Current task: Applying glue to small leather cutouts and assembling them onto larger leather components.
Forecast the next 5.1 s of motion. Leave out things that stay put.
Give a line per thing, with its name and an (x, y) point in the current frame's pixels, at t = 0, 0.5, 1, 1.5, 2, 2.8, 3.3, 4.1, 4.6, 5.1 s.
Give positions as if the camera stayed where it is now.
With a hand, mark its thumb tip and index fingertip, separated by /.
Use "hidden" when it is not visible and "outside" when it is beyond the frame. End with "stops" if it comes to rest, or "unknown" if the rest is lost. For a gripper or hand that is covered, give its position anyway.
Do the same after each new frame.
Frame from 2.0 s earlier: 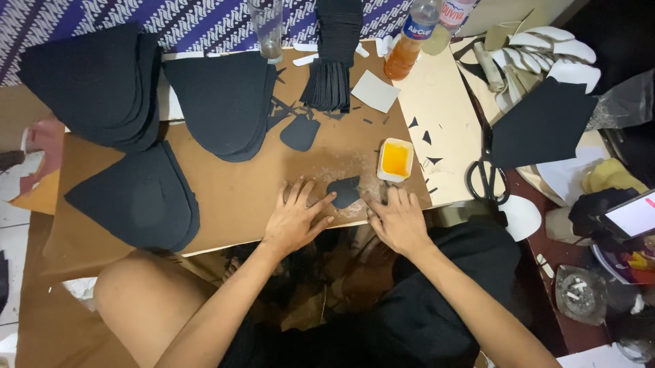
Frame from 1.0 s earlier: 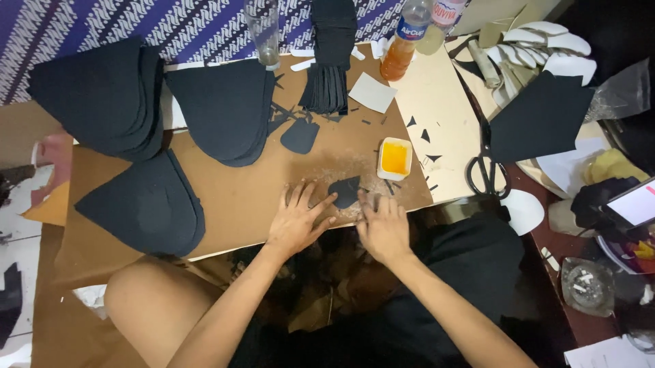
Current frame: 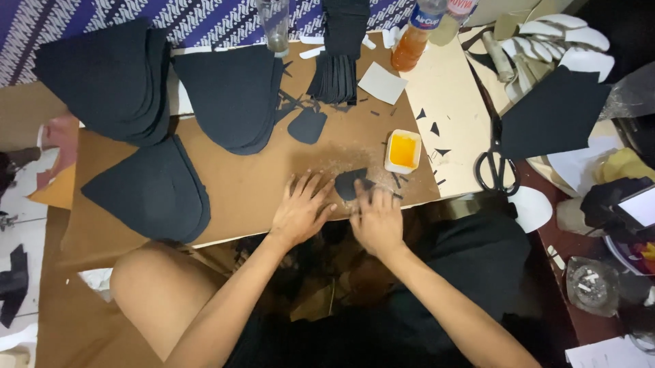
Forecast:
left hand: (337, 206)/(335, 182) (328, 198)/(326, 182) (330, 200)/(333, 187) (328, 199)/(332, 187) (329, 198)/(333, 187) (329, 198)/(333, 188) (330, 198)/(333, 187) (328, 194)/(322, 184) stops
right hand: (354, 211)/(356, 183) (345, 209)/(342, 184) (350, 196)/(350, 177) (345, 200)/(341, 180) (357, 199)/(355, 175) (387, 194)/(391, 182) (399, 154)/(407, 158) (347, 200)/(353, 178) (349, 200)/(345, 181) (345, 202)/(339, 179)

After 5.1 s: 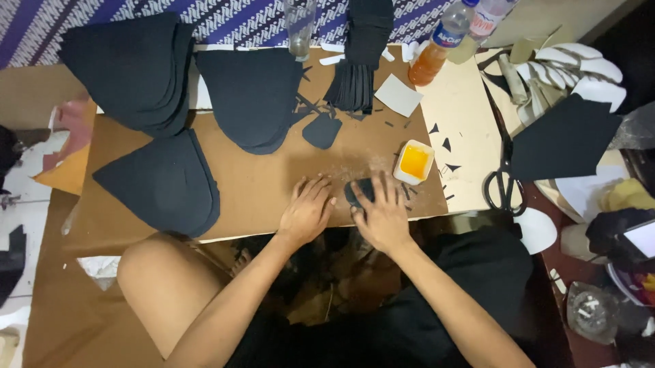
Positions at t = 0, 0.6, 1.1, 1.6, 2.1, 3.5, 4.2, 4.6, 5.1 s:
right hand: (355, 209)/(351, 186) (372, 218)/(371, 195) (359, 219)/(354, 194) (370, 221)/(375, 198) (360, 229)/(355, 217) (363, 227)/(366, 205) (348, 204)/(346, 188) (371, 198)/(379, 183) (383, 213)/(388, 209)

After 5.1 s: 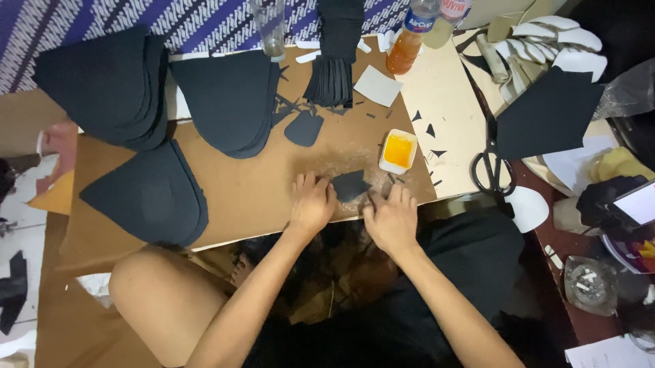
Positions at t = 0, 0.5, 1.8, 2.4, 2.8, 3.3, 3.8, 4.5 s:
small black notched leather cutout: (350, 186) (347, 186) (366, 177) (386, 190) (433, 121) (426, 90) stops
small black notched leather cutout: (303, 129) (303, 129) (303, 129) (303, 129) (303, 129) (303, 129) (304, 126) (331, 167)
left hand: (328, 186)/(328, 184) (334, 173)/(326, 178) (363, 167)/(359, 172) (365, 183)/(368, 183) (324, 164)/(321, 169) (294, 155)/(300, 168) (312, 140)/(285, 125) (342, 182)/(318, 160)
right hand: (369, 205)/(374, 201) (400, 207)/(411, 195) (404, 207)/(417, 198) (434, 181)/(413, 167) (472, 99)/(475, 110) (458, 77)/(477, 86) (396, 160)/(404, 146) (401, 160)/(406, 167)

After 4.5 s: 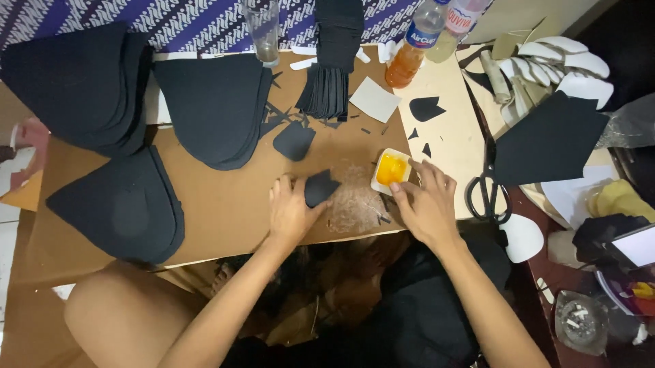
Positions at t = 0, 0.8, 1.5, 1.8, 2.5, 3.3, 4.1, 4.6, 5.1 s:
left hand: (330, 205)/(306, 180) (310, 221)/(312, 198) (308, 220)/(312, 199) (308, 220)/(312, 199) (306, 219)/(311, 200) (307, 217)/(312, 199) (302, 214)/(306, 200) stops
right hand: (393, 189)/(398, 194) (323, 198)/(321, 176) (326, 196)/(324, 175) (328, 192)/(328, 175) (326, 211)/(324, 188) (329, 209)/(335, 183) (317, 202)/(311, 177) (329, 217)/(317, 193) (323, 229)/(326, 221)

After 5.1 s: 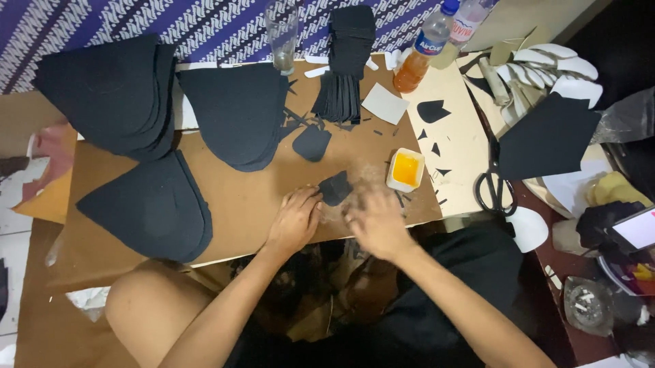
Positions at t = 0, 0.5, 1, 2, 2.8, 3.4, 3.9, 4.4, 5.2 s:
left hand: (322, 205)/(322, 198) (317, 201)/(315, 200) (303, 193)/(304, 193) stops
right hand: (348, 221)/(348, 215) (396, 171)/(403, 178) (395, 193)/(407, 194) (325, 203)/(327, 180) (339, 202)/(342, 180) (327, 227)/(323, 200) (343, 207)/(350, 180) (345, 212)/(346, 194) (328, 215)/(322, 196)

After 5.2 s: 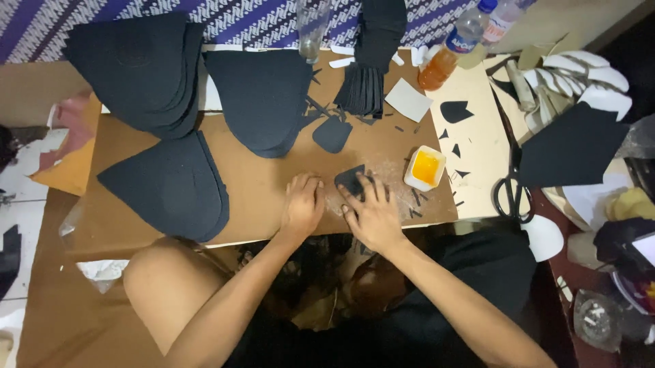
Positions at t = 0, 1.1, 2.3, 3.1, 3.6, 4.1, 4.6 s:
left hand: (320, 183)/(321, 187) (320, 183)/(322, 187) (322, 181)/(324, 186) (334, 184)/(332, 185) (337, 171)/(330, 176) (329, 173)/(326, 168) (354, 171)/(344, 161)
right hand: (345, 208)/(339, 189) (343, 199)/(341, 177) (347, 211)/(345, 191) (373, 201)/(377, 194) (395, 234)/(410, 214) (410, 236)/(423, 214) (411, 233)/(424, 212)

